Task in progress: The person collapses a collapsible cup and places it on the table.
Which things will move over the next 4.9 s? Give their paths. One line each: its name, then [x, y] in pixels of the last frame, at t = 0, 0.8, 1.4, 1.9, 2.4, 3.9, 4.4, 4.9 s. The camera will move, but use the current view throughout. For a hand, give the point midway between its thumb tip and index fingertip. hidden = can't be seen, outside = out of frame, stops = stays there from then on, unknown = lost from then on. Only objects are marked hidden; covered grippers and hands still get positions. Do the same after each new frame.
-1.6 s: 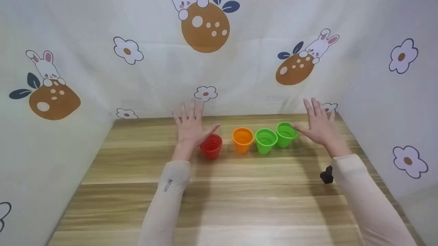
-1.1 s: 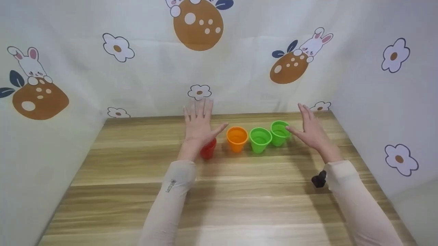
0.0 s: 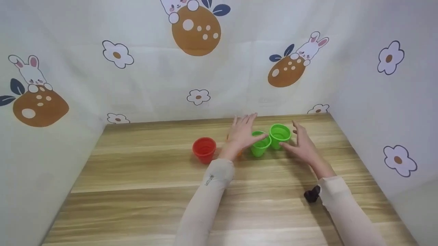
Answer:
green collapsible cup: [279, 136] [280, 135] [283, 129] [279, 122] [271, 121] [245, 134] [237, 143] [237, 144]
left hand: [259, 125] [271, 134] [271, 128] [266, 122] [258, 121] [240, 132] [233, 138] [232, 138]
right hand: [284, 133] [282, 135] [284, 129] [281, 121] [273, 119] [247, 125] [239, 137] [239, 137]

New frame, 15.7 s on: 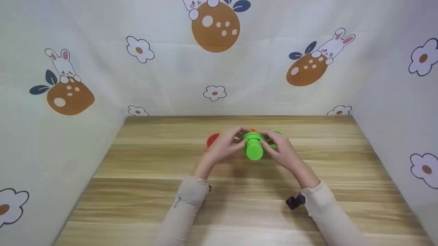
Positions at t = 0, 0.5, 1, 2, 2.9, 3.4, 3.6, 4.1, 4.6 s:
right hand: [255, 139] [259, 140] [261, 138] [262, 138] [265, 139] [259, 140] stops

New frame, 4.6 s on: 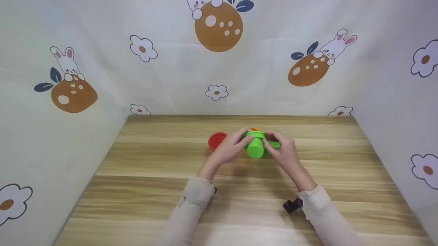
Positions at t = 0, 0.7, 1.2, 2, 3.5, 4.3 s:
left hand: [252, 140] [249, 137] [249, 136] [244, 142] [245, 140] [249, 143]

